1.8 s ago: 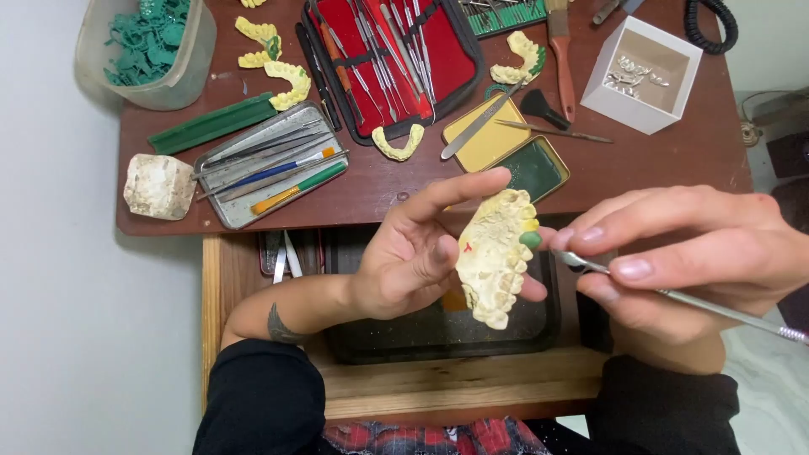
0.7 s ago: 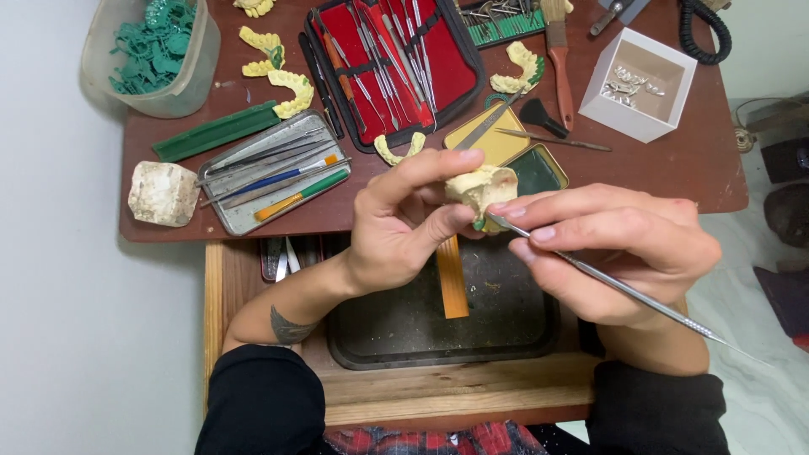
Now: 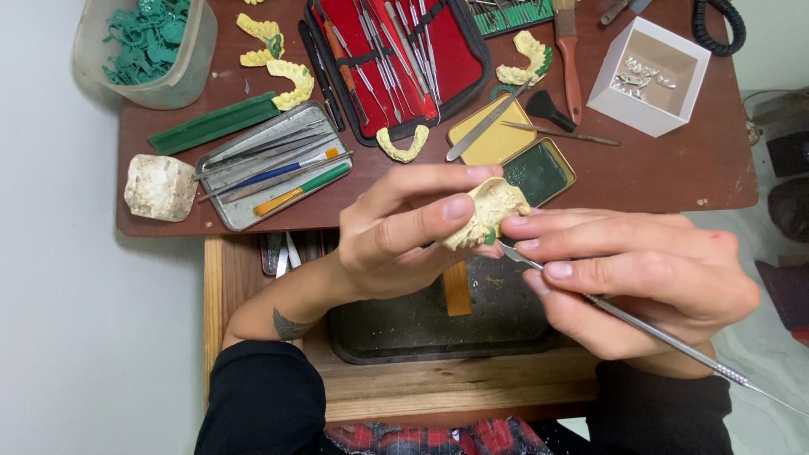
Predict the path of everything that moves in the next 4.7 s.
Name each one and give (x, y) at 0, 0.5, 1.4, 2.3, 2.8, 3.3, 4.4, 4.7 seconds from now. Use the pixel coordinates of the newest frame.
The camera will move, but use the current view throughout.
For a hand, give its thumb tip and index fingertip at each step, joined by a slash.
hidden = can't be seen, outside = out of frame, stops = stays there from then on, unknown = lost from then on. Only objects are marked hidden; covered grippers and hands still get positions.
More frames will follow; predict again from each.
yellow plaster dental cast with green wax tooth: (488, 212) (486, 233) (497, 234) (501, 238) (502, 237) (497, 236) (507, 252) (507, 252)
silver metal wax carving tool: (648, 329) (643, 328) (648, 332) (658, 332) (658, 332) (653, 343) (662, 358) (665, 356)
left hand: (493, 244)/(462, 209) (488, 246)/(468, 233) (488, 249)/(483, 229) (485, 252)/(486, 235) (483, 249)/(488, 234) (505, 275)/(475, 221) (494, 262)/(485, 246) (492, 261)/(487, 247)
right hand: (521, 279)/(548, 276) (521, 285)/(558, 288) (519, 280)/(554, 286) (527, 277)/(558, 286) (525, 276)/(554, 286) (524, 305)/(548, 297) (527, 302)/(546, 303) (531, 297)/(552, 300)

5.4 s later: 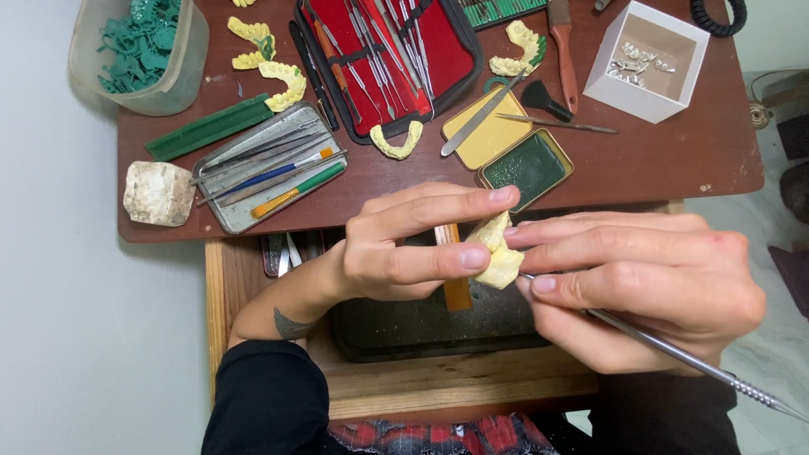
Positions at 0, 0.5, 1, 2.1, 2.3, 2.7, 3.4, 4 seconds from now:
yellow plaster dental cast with green wax tooth: (496, 250) (494, 248) (475, 246) (485, 238) (486, 236) (488, 236) (491, 233) (497, 239)
silver metal wax carving tool: (660, 344) (658, 344) (639, 351) (650, 332) (649, 337) (649, 332) (645, 336) (647, 343)
left hand: (482, 263)/(479, 252) (483, 260)/(477, 246) (489, 278)/(435, 239) (493, 286)/(467, 210) (493, 284)/(468, 208) (495, 284)/(468, 212) (497, 277)/(472, 209) (501, 280)/(478, 220)
right hand: (517, 283)/(543, 291) (513, 276)/(542, 288) (517, 312)/(538, 301) (516, 291)/(551, 285) (518, 301)/(547, 289) (516, 293)/(545, 287) (521, 301)/(538, 283) (516, 296)/(537, 284)

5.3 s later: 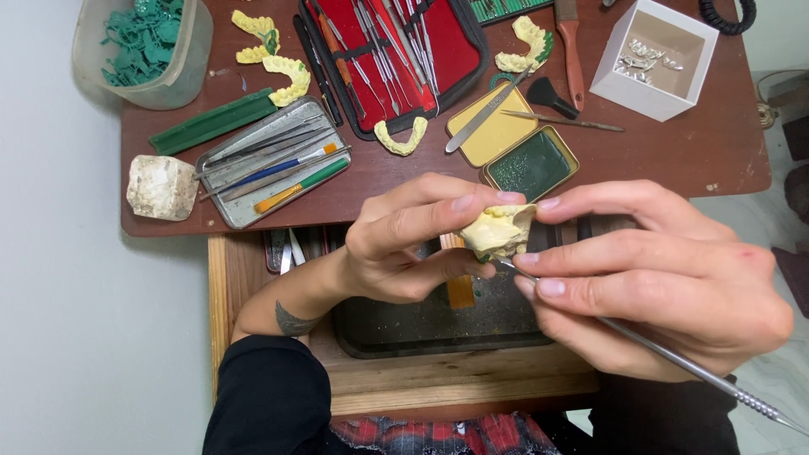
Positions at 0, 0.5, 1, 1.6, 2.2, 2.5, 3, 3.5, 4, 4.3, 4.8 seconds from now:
yellow plaster dental cast with green wax tooth: (498, 231) (496, 232) (495, 229) (496, 235) (469, 261) (458, 259) (462, 268) (464, 264) (470, 263) stops
silver metal wax carving tool: (654, 346) (654, 345) (652, 340) (653, 344) (656, 357) (644, 347) (639, 339) (640, 334) (644, 330) stops
left hand: (491, 270)/(472, 202) (489, 270)/(468, 208) (488, 267)/(470, 203) (491, 270)/(468, 213) (480, 287)/(417, 277) (481, 290)/(400, 282) (418, 283)/(462, 240) (423, 282)/(471, 229) (473, 289)/(408, 265) (482, 292)/(414, 270) (475, 291)/(419, 276)
right hand: (520, 297)/(542, 285) (517, 294)/(541, 286) (515, 290)/(538, 282) (519, 301)/(537, 287) (533, 310)/(565, 301) (514, 307)/(546, 297) (511, 299)/(541, 284) (511, 295)/(542, 284) (535, 316)/(550, 300) (533, 314)/(550, 297) (533, 307)/(553, 294)

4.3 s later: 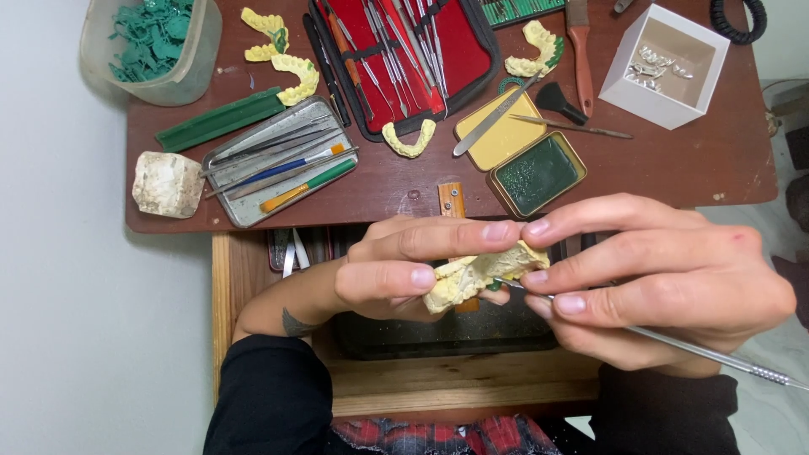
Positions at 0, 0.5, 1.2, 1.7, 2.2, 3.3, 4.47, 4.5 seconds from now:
yellow plaster dental cast with green wax tooth: (483, 272) (483, 274) (475, 292) (481, 298) (482, 300) stops
silver metal wax carving tool: (655, 336) (659, 337) (639, 375) (632, 378) (638, 376) (650, 368) (662, 363) (669, 362)
left hand: (492, 298)/(428, 277) (485, 298)/(433, 283) (450, 322)/(424, 334) (482, 310)/(452, 352) (471, 337)/(462, 358) (479, 333)/(465, 359) (464, 331)/(460, 351) (460, 331)/(458, 350)
right hand: (543, 322)/(561, 306) (543, 315)/(564, 303) (508, 318)/(547, 329) (502, 311)/(540, 324) (503, 315)/(540, 325) (506, 311)/(545, 319) (518, 305)/(560, 319) (523, 308)/(563, 320)

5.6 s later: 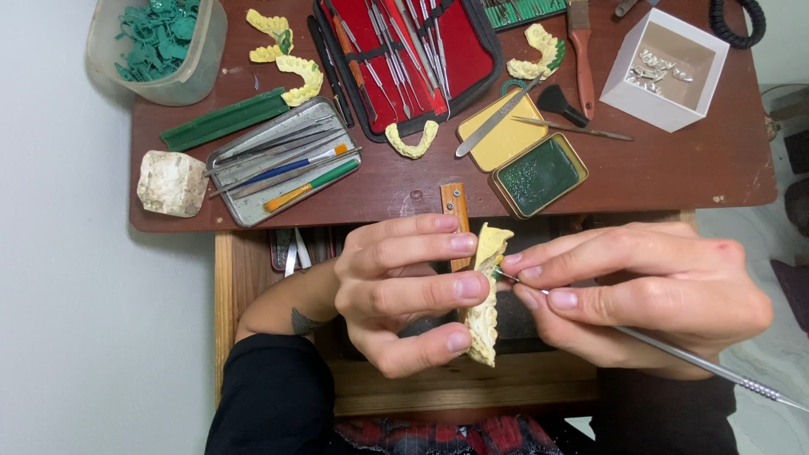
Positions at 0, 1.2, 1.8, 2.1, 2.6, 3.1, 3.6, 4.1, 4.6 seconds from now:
yellow plaster dental cast with green wax tooth: (484, 294) (485, 299) (482, 308) (483, 309) (482, 316) (479, 320) (481, 319) (480, 317) (461, 290)
silver metal wax carving tool: (654, 341) (647, 358) (636, 359) (630, 365) (634, 364) (655, 341) (656, 332) (650, 342) (653, 334)
left hand: (462, 319)/(460, 333) (460, 325)/(464, 340) (464, 353)/(474, 360) (469, 353)/(482, 360) (470, 369)/(476, 355) (460, 366)/(473, 362) (461, 356)/(467, 373) (466, 345)/(466, 366) (443, 306)/(412, 299)
right hand: (512, 297)/(551, 305) (505, 313)/(543, 314) (500, 309)/(542, 321) (492, 315)/(528, 322) (492, 323)/(532, 326) (514, 313)/(563, 316) (509, 308)/(560, 307) (502, 313)/(552, 313) (513, 308)/(562, 311)

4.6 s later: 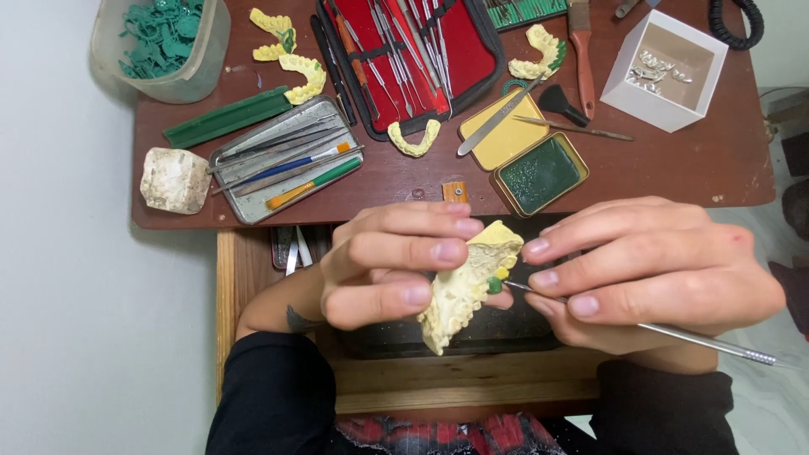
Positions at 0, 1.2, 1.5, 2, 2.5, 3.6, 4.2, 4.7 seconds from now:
yellow plaster dental cast with green wax tooth: (466, 284) (482, 265) (487, 269) (488, 268) (488, 268) (501, 259) (504, 263) (498, 266)
silver metal wax carving tool: (657, 327) (656, 324) (656, 329) (658, 333) (657, 333) (670, 324) (669, 325) (670, 344)
left hand: (448, 301)/(419, 293) (502, 293)/(471, 237) (506, 298)/(479, 241) (504, 290)/(486, 232) (510, 297)/(486, 234) (510, 305)/(504, 217) (512, 310)/(507, 224) (508, 314)/(495, 225)
right hand: (517, 303)/(567, 305) (510, 303)/(564, 307) (519, 307)/(562, 314) (518, 310)/(559, 313) (512, 305)/(559, 314) (527, 311)/(580, 309) (533, 315)/(574, 314) (541, 319)/(573, 329)

